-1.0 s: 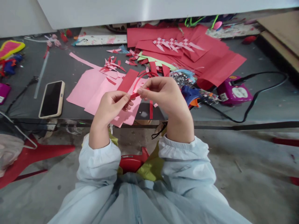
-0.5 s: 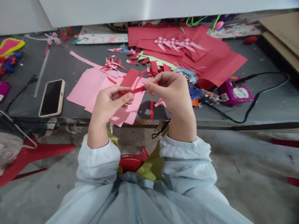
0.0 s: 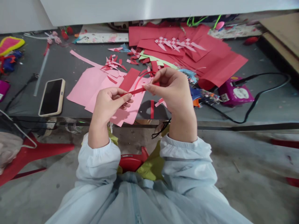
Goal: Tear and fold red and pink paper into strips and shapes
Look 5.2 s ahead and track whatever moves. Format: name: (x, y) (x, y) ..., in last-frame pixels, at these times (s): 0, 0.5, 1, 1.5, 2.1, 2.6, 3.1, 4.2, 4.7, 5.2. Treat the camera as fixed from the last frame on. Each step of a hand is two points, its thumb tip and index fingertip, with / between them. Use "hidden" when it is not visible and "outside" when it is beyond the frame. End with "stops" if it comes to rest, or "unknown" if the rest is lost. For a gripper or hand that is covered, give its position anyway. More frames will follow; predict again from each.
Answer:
narrow red paper strip: (137, 91) (137, 91) (135, 90) (135, 90) (135, 90) (134, 91) (153, 71) (149, 74) (147, 77) (147, 77)
wide red paper strip: (128, 82) (128, 82) (128, 82) (128, 82) (128, 82) (128, 82) (128, 82) (125, 87) (122, 89) (119, 87)
left hand: (135, 94)/(130, 96) (133, 93)/(130, 95) (130, 90)/(129, 94) (129, 88)/(128, 93) (126, 88)/(125, 94) (123, 90)/(122, 95) (115, 92)/(115, 88) (117, 107)/(118, 102) (114, 113)/(114, 106) (113, 113)/(114, 107)
right hand: (142, 87)/(153, 83) (139, 88)/(153, 83) (139, 91)/(148, 87) (141, 93)/(148, 87) (143, 89)/(149, 85) (145, 89)/(149, 85) (166, 72)/(169, 72) (157, 82)/(160, 84) (143, 86)/(145, 89) (133, 95)/(129, 96)

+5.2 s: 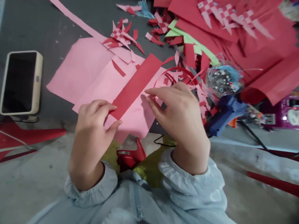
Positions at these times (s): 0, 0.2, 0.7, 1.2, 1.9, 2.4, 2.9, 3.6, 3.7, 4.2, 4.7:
wide red paper strip: (135, 86) (136, 86) (138, 85) (136, 88) (118, 94) (130, 99) (131, 103) (131, 103) (130, 103) (134, 103) (131, 104)
left hand: (117, 118)/(118, 110) (115, 118)/(118, 110) (117, 116)/(119, 113) (109, 114)/(114, 116) (98, 125)/(103, 127) (107, 128)/(108, 109) (108, 123)/(110, 121) (107, 121)/(105, 127) (107, 120)/(105, 126) (110, 120)/(104, 125) (108, 122)/(98, 124)
right hand: (150, 98)/(143, 97) (156, 96)/(149, 92) (148, 100)/(139, 100) (133, 104)/(128, 110) (118, 116)/(115, 118) (125, 118)/(119, 122) (124, 118)/(121, 121) (116, 115)/(124, 118) stops

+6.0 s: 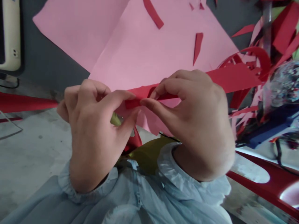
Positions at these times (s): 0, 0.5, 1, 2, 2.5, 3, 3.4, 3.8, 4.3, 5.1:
left hand: (133, 108)/(130, 98) (130, 103)/(131, 99) (129, 104)/(131, 98) (123, 109)/(123, 104) (130, 109)/(138, 106) (155, 140)/(156, 116) (154, 138)/(150, 112) (157, 138)/(147, 113) (150, 132)/(146, 105) (147, 132)/(144, 103)
right hand: (146, 98)/(152, 105) (140, 99)/(147, 105) (140, 98)/(147, 106) (145, 104)/(151, 106) (149, 98)/(158, 105) (148, 99)/(160, 105) (150, 98)/(159, 105) (152, 98)/(158, 107) (160, 95)/(164, 102) (178, 96)/(184, 102)

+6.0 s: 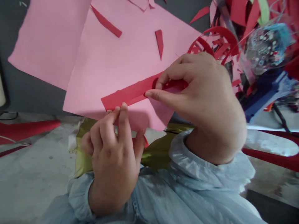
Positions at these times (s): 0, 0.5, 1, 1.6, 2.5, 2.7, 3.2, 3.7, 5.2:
wide red paper strip: (154, 85) (155, 85) (146, 93) (136, 93) (141, 91) (141, 91) (140, 91) (139, 90) (137, 93)
left hand: (140, 131)/(125, 107) (143, 125)/(140, 104) (152, 134)/(142, 114) (133, 129)/(111, 108) (132, 125)/(122, 104) (134, 126)/(122, 104) (138, 126)/(123, 101) (141, 123)/(133, 100) (145, 129)/(110, 103)
right hand: (147, 88)/(154, 94) (147, 90)/(155, 93) (136, 97)/(145, 104) (131, 96)/(140, 102) (150, 96)/(157, 102) (152, 94)/(159, 102) (151, 90)/(160, 101) (151, 92)/(158, 98) (152, 93)/(159, 102)

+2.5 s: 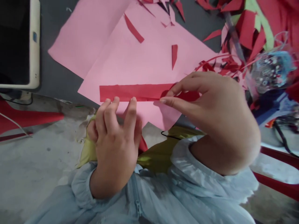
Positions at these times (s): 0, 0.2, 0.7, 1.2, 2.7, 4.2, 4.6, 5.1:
wide red paper strip: (154, 91) (155, 91) (153, 91) (152, 91) (150, 93) (140, 92) stops
left hand: (142, 122)/(135, 101) (143, 122)/(136, 101) (147, 123)/(137, 98) (150, 121)/(146, 99) (155, 125)/(125, 99) (162, 126)/(144, 101) (162, 126)/(147, 100) (162, 125)/(147, 100)
right hand: (162, 97)/(167, 103) (164, 96)/(169, 103) (163, 92)/(170, 103) (162, 95)/(168, 101) (163, 95)/(169, 104) (155, 97)/(158, 103) (167, 97)/(170, 105) (167, 96)/(170, 103)

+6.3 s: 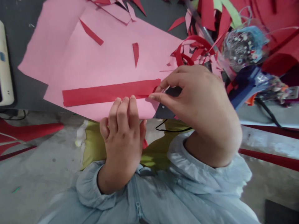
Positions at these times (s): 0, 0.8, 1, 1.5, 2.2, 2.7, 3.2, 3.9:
left hand: (147, 120)/(137, 97) (148, 119)/(144, 99) (144, 120)/(145, 100) (153, 121)/(146, 98) (153, 120)/(152, 99) (151, 118)/(157, 98) (152, 117)/(161, 96) (158, 120)/(150, 97)
right hand: (151, 92)/(155, 97) (151, 91)/(153, 95) (154, 92)/(155, 96) (156, 92)/(159, 93) (156, 91)/(157, 94) (176, 81)/(181, 88) (180, 79)/(186, 88) (160, 91)/(159, 95)

